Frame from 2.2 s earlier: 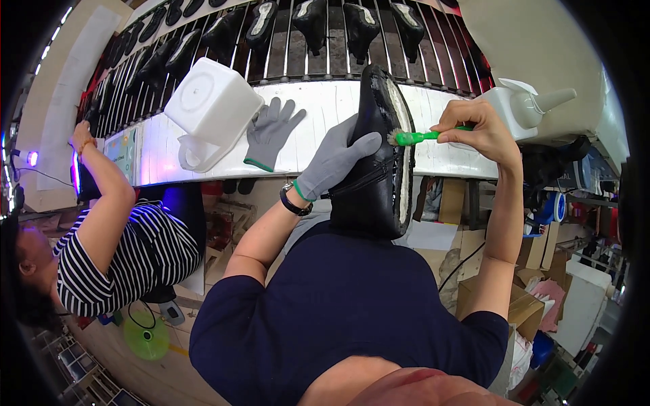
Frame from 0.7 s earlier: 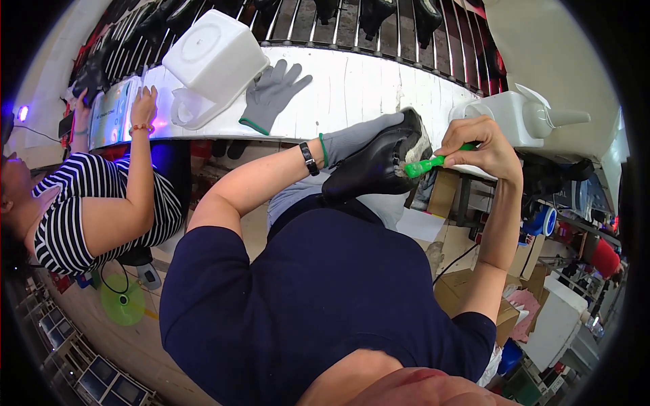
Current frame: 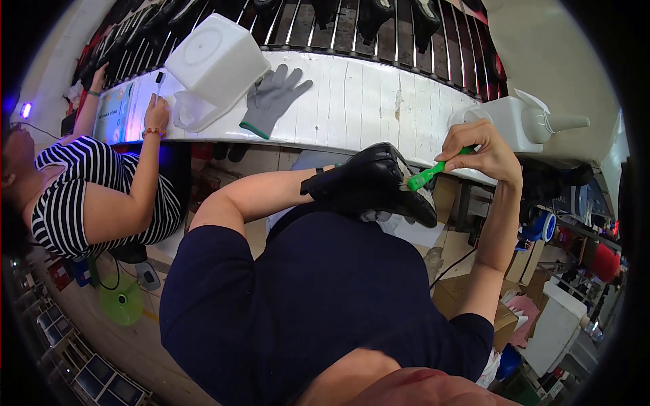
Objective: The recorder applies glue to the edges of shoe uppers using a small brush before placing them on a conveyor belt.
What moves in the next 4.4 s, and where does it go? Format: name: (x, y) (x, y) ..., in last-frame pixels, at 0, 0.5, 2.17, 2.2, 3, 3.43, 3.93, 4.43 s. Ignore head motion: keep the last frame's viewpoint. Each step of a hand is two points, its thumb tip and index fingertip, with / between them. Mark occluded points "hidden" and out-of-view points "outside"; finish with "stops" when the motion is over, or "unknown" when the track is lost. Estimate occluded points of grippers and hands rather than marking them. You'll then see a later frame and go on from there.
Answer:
green glue brush: (435, 171) (433, 136) (469, 130) (470, 127) (477, 148) stops
black shoe upper: (376, 185) (383, 150) (381, 108) (377, 105) (485, 67) (459, 28) (438, 18) (438, 18)
left hand: (398, 183)/(405, 190) (388, 106)/(401, 129) (332, 66)/(353, 73) (331, 65)/(352, 71) (325, 113)/(329, 106) (330, 118)/(334, 112) (374, 107)/(381, 97) (376, 122)/(380, 109)
right hand: (446, 174)/(443, 160) (447, 150)/(449, 144) (466, 141)/(472, 134) (457, 143)/(465, 130) (458, 88)/(468, 87) (422, 56)/(441, 50) (405, 93)/(413, 81) (333, 145)/(321, 117)

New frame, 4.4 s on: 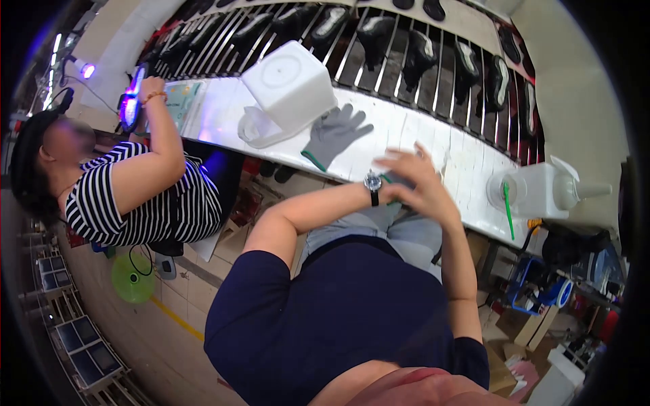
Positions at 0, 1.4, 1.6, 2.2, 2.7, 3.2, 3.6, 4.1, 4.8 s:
left hand: (425, 173)/(430, 162) (424, 194)/(427, 186) (425, 194)/(427, 184) (423, 195)/(424, 189) (422, 194)/(421, 189) (422, 195)/(421, 191) (421, 198)/(421, 191) (422, 197)/(422, 191) (425, 200)/(426, 193)
right hand: (386, 190)/(380, 162) (411, 152)/(402, 150) stops

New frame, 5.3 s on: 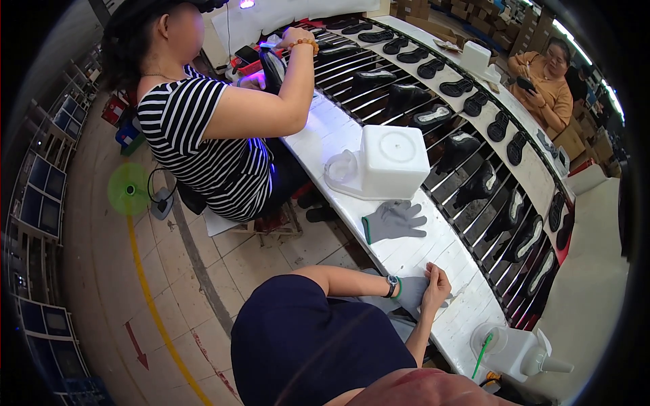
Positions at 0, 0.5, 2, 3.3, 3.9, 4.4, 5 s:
left hand: (421, 308)/(424, 301) (420, 310)/(425, 304) (415, 301)/(427, 292) (411, 299)/(423, 290) (417, 303)/(429, 294) (416, 304)/(429, 295) (423, 305)/(438, 295)

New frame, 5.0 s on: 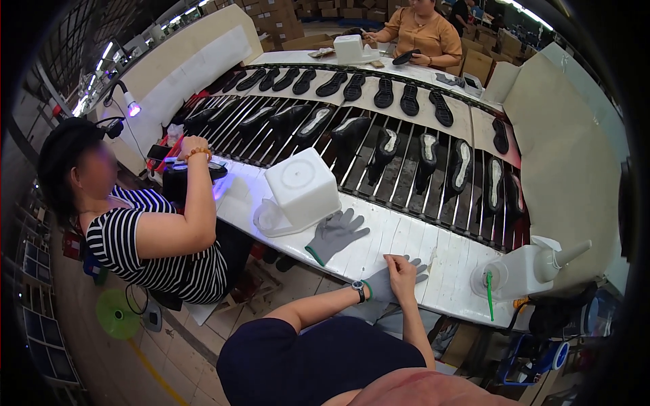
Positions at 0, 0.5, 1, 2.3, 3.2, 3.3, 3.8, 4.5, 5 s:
green glue brush: (490, 295) (490, 295) hidden hidden (493, 286) (494, 288) (494, 290) (494, 291) (436, 269)
black shoe upper: (515, 198) (515, 198) (520, 195) (484, 166) (395, 257) (397, 258) (403, 259) (408, 266) (414, 276)
left hand: (404, 287)/(412, 270) (406, 295)/(414, 277) (407, 304)/(434, 280) (421, 298)/(434, 263) (393, 280)/(392, 256) (393, 281)/(392, 257) (392, 281)/(390, 259) (398, 288)/(396, 263) (397, 294)/(400, 271)
right hand: (389, 258)/(388, 257) (402, 248)/(396, 247) (500, 205)/(514, 212) (488, 187)/(504, 181) (491, 307)/(495, 303) (495, 308)/(496, 304) (494, 304)/(497, 303) (490, 296)/(490, 292) (438, 283)/(439, 279)

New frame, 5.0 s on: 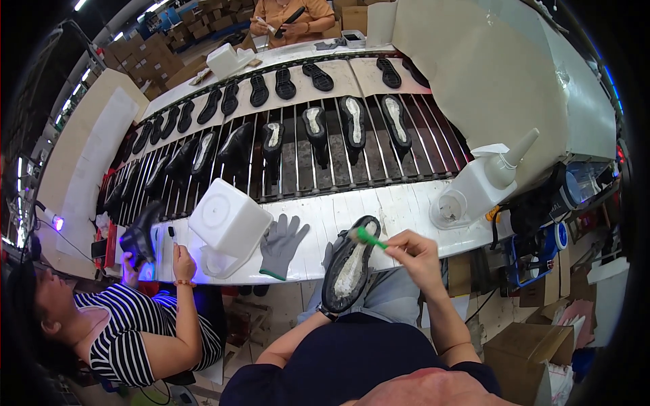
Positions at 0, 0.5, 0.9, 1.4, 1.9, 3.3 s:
green glue brush: (376, 242) (361, 273) (368, 263) (374, 268) (384, 246) (378, 284)
left hand: (360, 274)/(350, 252) (361, 279)/(357, 256) (355, 277)/(361, 264) (353, 266)/(352, 247) (370, 264)/(347, 248) (372, 270)/(351, 245)
right hand: (389, 250)/(388, 246) (370, 280)/(370, 275) (377, 269)/(379, 264) (386, 274)/(386, 269) (393, 257)/(395, 255) (386, 285)/(387, 280)

